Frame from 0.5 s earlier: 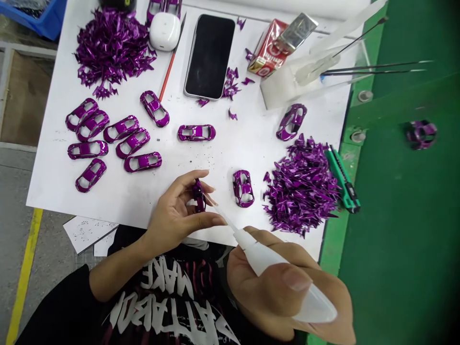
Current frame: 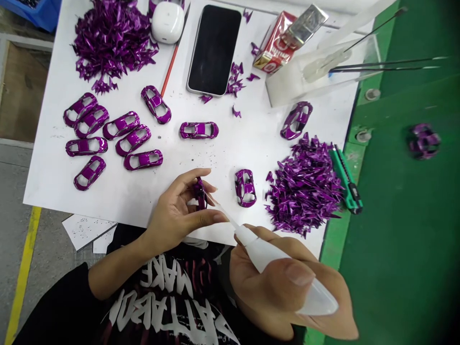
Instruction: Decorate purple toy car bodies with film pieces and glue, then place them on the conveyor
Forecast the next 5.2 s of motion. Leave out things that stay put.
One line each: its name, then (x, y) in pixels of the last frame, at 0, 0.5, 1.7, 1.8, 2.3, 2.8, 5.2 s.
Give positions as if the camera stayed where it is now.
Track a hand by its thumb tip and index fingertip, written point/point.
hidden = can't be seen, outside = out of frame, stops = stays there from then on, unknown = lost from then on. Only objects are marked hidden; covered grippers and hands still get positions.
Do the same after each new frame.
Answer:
purple toy car body: (201, 194) (199, 190) (203, 206) (199, 204) (196, 208) (206, 203) (197, 211)
left hand: (226, 216)/(210, 171) (215, 204)/(209, 171) (206, 225)/(209, 190) (200, 218)/(204, 183) (207, 213)/(206, 183) (219, 215)/(215, 185) (213, 225)/(218, 197)

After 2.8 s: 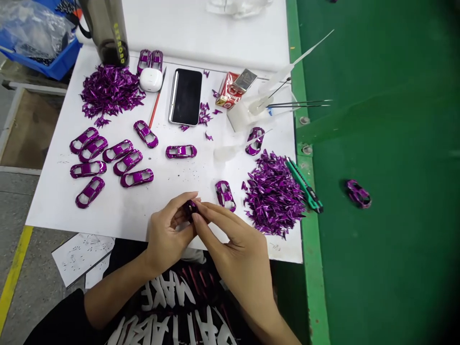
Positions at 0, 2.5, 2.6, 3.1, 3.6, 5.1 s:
purple toy car body: (191, 211) (184, 219) (180, 220) (207, 233) outside outside
purple toy car body: (358, 194) (358, 194) (358, 194) (358, 194) hidden (198, 209)
white glue bottle with long nozzle: (226, 153) (226, 153) (226, 153) (226, 153) (226, 153) (280, 277)
left hand: (202, 220)/(196, 195) (197, 229)/(197, 203) (186, 233)/(186, 201) (203, 238)/(209, 211) (198, 216)/(213, 204) (212, 227)/(199, 183)
right hand: (199, 216)/(188, 204) (422, 31)/(400, 34) (343, 48)/(332, 50) (221, 270)/(218, 245) unknown

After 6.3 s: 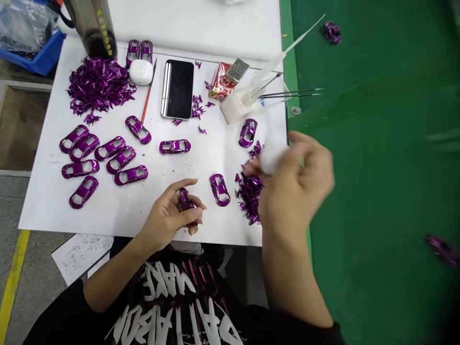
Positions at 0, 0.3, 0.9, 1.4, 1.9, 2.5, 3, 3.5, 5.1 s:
purple toy car body: (187, 204) (186, 215) (188, 210) (193, 211) (193, 211) (159, 240) (163, 247) (163, 241) (177, 193)
white glue bottle with long nozzle: (275, 155) (230, 143) (227, 147) (227, 147) (227, 147) (227, 147) (227, 147) (227, 147) (250, 243)
small purple film piece: hidden hidden hidden (208, 202) (198, 202) hidden hidden hidden hidden
left hand: (204, 211)/(198, 183) (205, 216)/(199, 194) (188, 196)/(196, 187) (191, 195)/(195, 191) (193, 196)/(196, 193) (184, 259)/(167, 210) unknown
right hand: (258, 146)/(255, 137) (224, 153)/(232, 144) (242, 185)/(242, 185) (219, 206)/(210, 199) (207, 210)/(195, 198) (171, 238)/(163, 220) (180, 243)/(174, 242) (180, 240)/(175, 233) (234, 220)/(230, 246)

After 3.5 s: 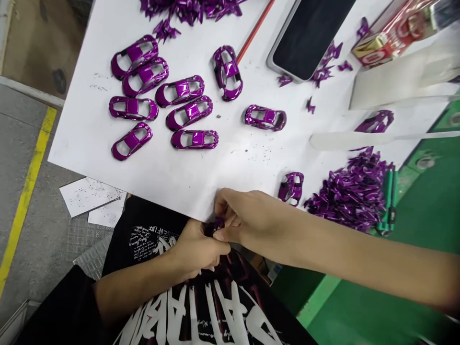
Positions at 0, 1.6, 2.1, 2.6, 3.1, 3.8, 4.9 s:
purple toy car body: (213, 227) (294, 188) (291, 187) (282, 180) (267, 194) (271, 202) (309, 207)
white glue bottle with long nozzle: (336, 142) (348, 272) (357, 267) (383, 150) (367, 142) (346, 132) (346, 132)
small purple film piece: hidden hidden hidden hidden hidden (329, 189) (306, 206)
left hand: (228, 250)/(217, 233) (306, 212)/(292, 161) (312, 211)/(292, 160) (293, 194)/(288, 158) (297, 218)/(287, 186) (310, 213)/(282, 173) (281, 219)/(319, 175)
right hand: (218, 226)/(220, 219) (445, 273)/(362, 285) (419, 253)/(357, 273) (404, 135)/(402, 130) (218, 37)/(215, 39) (332, 193)/(320, 179) (309, 219)/(312, 211)

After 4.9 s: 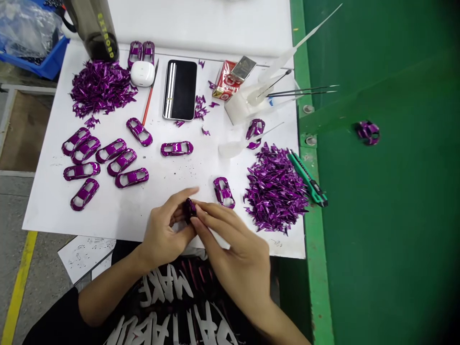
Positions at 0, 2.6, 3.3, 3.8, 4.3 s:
purple toy car body: (190, 209) (173, 215) outside outside hidden
purple toy car body: (368, 132) (368, 132) (368, 132) outside (236, 219)
left hand: (198, 222)/(196, 185) (184, 223)/(184, 199) unknown

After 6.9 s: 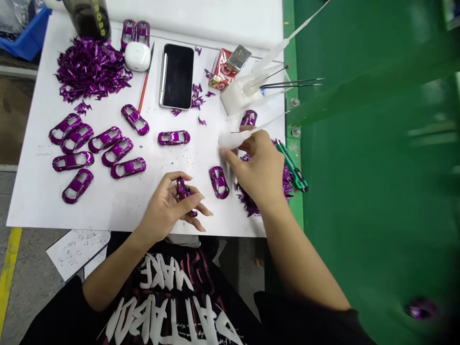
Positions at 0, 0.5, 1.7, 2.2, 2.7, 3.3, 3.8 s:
purple toy car body: (185, 196) (188, 201) (194, 207) (174, 216) (172, 209) (158, 238) (162, 239)
left hand: (205, 194)/(191, 181) (207, 201)/(192, 185) (192, 189)/(197, 188) (173, 201)/(181, 196) (171, 197)/(181, 188) (174, 259)/(155, 204) (179, 253)/(171, 247)
right hand: (231, 148)/(239, 137) (244, 181)/(234, 183) (196, 208)/(193, 194) (187, 211)/(174, 211) (181, 208)/(170, 208) (163, 240)/(159, 221) (169, 236)/(166, 230)

